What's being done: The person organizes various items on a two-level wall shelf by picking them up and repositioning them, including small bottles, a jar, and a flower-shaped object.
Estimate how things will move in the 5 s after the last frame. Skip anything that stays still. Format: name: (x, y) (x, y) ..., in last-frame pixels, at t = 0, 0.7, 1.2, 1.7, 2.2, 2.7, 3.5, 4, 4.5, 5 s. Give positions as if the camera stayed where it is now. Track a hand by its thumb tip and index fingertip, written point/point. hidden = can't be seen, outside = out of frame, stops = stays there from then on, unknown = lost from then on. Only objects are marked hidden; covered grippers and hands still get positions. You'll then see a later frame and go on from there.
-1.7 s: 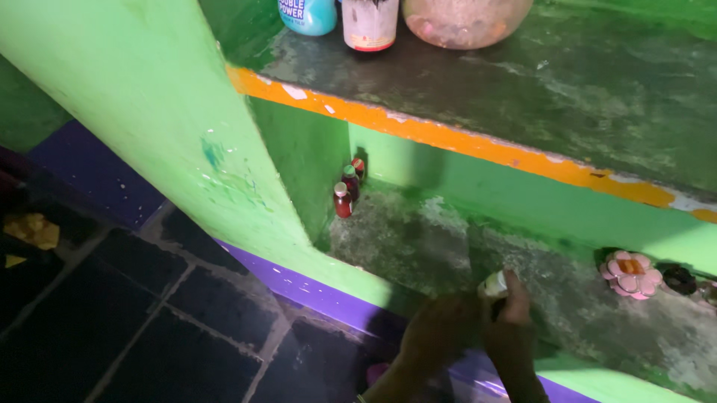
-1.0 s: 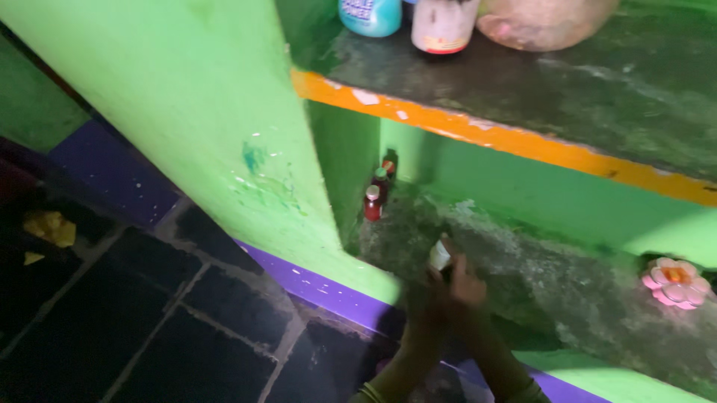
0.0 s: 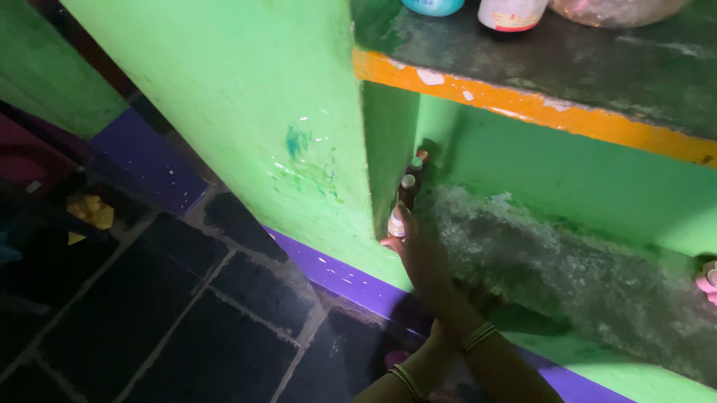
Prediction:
brown bottle with red and white label: hidden hidden hidden outside outside outside outside outside (631, 307) (501, 277)
left hand: (484, 313)/(481, 290) (476, 318)/(473, 294) (478, 319)/(473, 294) (483, 320)/(491, 301) (482, 320)/(479, 308) (490, 320)/(484, 305) (490, 315)/(486, 305) (494, 321)/(488, 298) (514, 307)/(503, 282) (494, 294)/(480, 270)
right hand: (382, 245)/(402, 206) (396, 244)/(436, 204) (430, 279)/(437, 255) (548, 315)/(547, 300) outside outside outside outside (642, 314)/(661, 302) (502, 285)/(517, 270)

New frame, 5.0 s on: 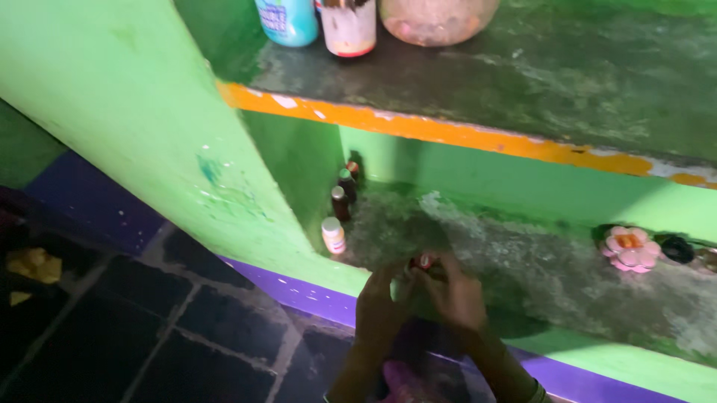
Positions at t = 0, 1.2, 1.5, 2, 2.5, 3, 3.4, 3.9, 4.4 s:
brown bottle with red and white label: (421, 265) (348, 218) (341, 215) stops
left hand: (412, 281)/(398, 262) (339, 262)/(330, 255) (339, 261)/(332, 257) (341, 262)/(334, 257) (342, 261)/(333, 257) (351, 265)/(344, 260) (465, 278)/(457, 269) (601, 304)/(594, 296) (603, 302)/(593, 294)
right hand: (418, 272)/(428, 257) (349, 236)/(348, 216) (349, 234)/(345, 217) (353, 231)/(349, 225) (359, 244)/(360, 239) (472, 286)/(474, 281) (604, 313)/(608, 311) outside outside

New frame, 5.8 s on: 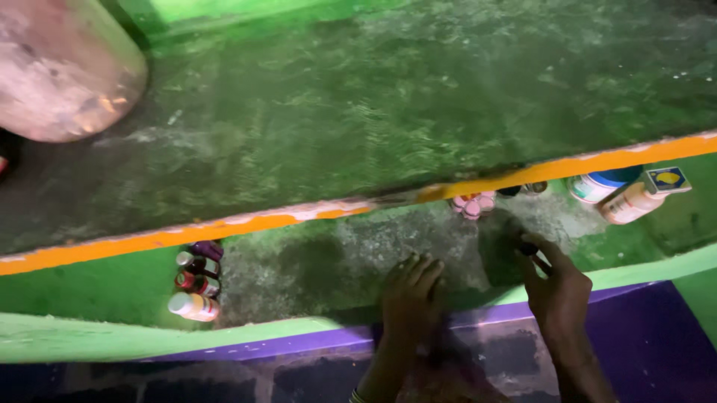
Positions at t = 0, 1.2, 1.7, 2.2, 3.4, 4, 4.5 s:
small blue bottle: (528, 247) (349, 260) (266, 242) (235, 232) (222, 218) stops
left hand: (440, 281)/(439, 264) (317, 301)/(315, 292) (332, 307)/(326, 284) (330, 301)/(330, 278) stops
right hand: (525, 254)/(529, 230) (348, 273)/(352, 250) (272, 248)/(271, 229) (237, 235)/(233, 216) (220, 214)/(206, 201) (224, 211)/(212, 204) (212, 212)/(212, 198)

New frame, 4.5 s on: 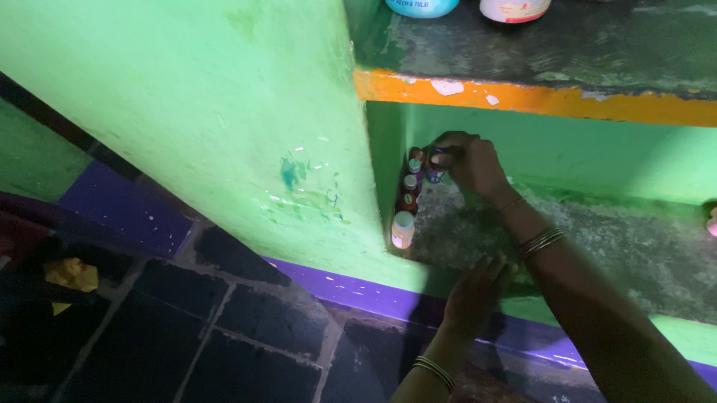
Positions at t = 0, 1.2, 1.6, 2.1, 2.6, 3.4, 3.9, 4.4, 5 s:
cream plastic bottle with white cap: hidden hidden outside outside outside outside outside outside (491, 189)
left hand: (496, 289)/(510, 265) (483, 300)/(490, 277) (490, 295)/(487, 280) (631, 291)/(618, 285) (692, 310)/(687, 306) (699, 315)/(692, 308) (699, 317)/(689, 306) (582, 265)/(571, 258) (491, 226)/(478, 215)
right hand: (435, 160)/(439, 147) (582, 261)/(594, 251) outside outside outside outside outside outside (489, 207)/(514, 168)

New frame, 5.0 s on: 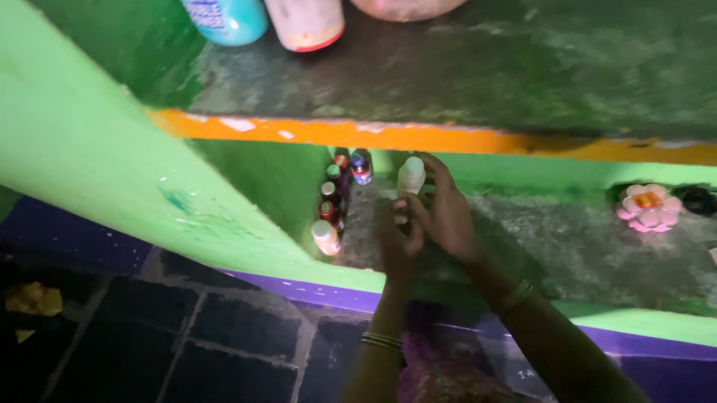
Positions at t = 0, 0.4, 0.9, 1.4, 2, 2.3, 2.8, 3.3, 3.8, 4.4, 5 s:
cream plastic bottle with white cap: (410, 179) (393, 174) (387, 185) stops
blue and yellow matchbox: outside outside outside outside outside outside outside outside outside (694, 264) (457, 204)
left hand: (417, 214)/(405, 204) (397, 214)/(389, 206) (401, 214)/(394, 206) (417, 223)/(399, 207) (417, 224)/(399, 213) (418, 224)/(394, 215) (417, 221)/(391, 215) (420, 224)/(394, 216) (421, 223)/(394, 214) (420, 223)/(395, 213) (445, 242)/(428, 251)
right hand: (407, 198)/(426, 156) (388, 192)/(403, 152) (396, 197)/(414, 162) (531, 270)/(543, 257) outside outside outside outside outside (686, 279)/outside (460, 225)/(486, 194)

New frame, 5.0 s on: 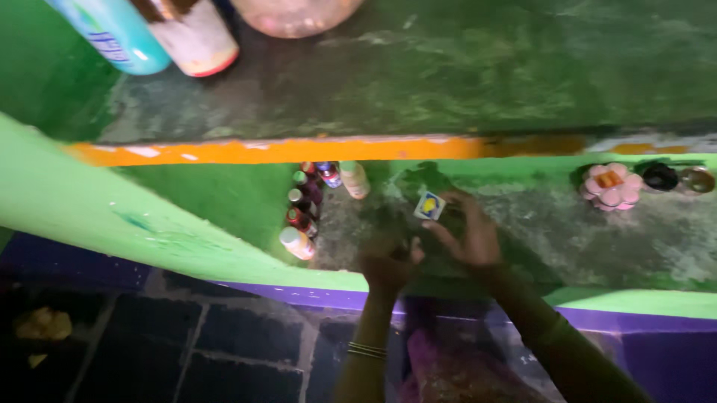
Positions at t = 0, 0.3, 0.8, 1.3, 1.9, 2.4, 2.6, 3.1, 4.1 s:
blue and yellow matchbox: (429, 205) (368, 214) (349, 169) (347, 165) hidden hidden hidden hidden (347, 168)
small black bowl: (659, 177) (659, 177) (659, 177) (659, 177) (659, 177) (665, 184) (668, 187) (675, 195) (353, 218)
small metal bowl: (697, 180) (697, 180) (697, 180) (697, 180) (697, 180) (705, 191) (709, 196) outside (383, 228)
left hand: (417, 243)/(402, 253) (430, 260)/(416, 265) (433, 275)/(421, 277) (441, 275)/(429, 277) (437, 270)/(420, 273) (430, 258)/(413, 276) (424, 253)/(411, 272) (418, 250)/(410, 272) (432, 266)/(414, 242)
right hand: (429, 226)/(450, 194) (372, 231)/(366, 198) (345, 190)/(344, 165) (355, 189)/(356, 164) (617, 220)/(629, 209) (680, 211)/outside (672, 204)/(699, 201) (695, 201)/outside (363, 241)/(379, 217)

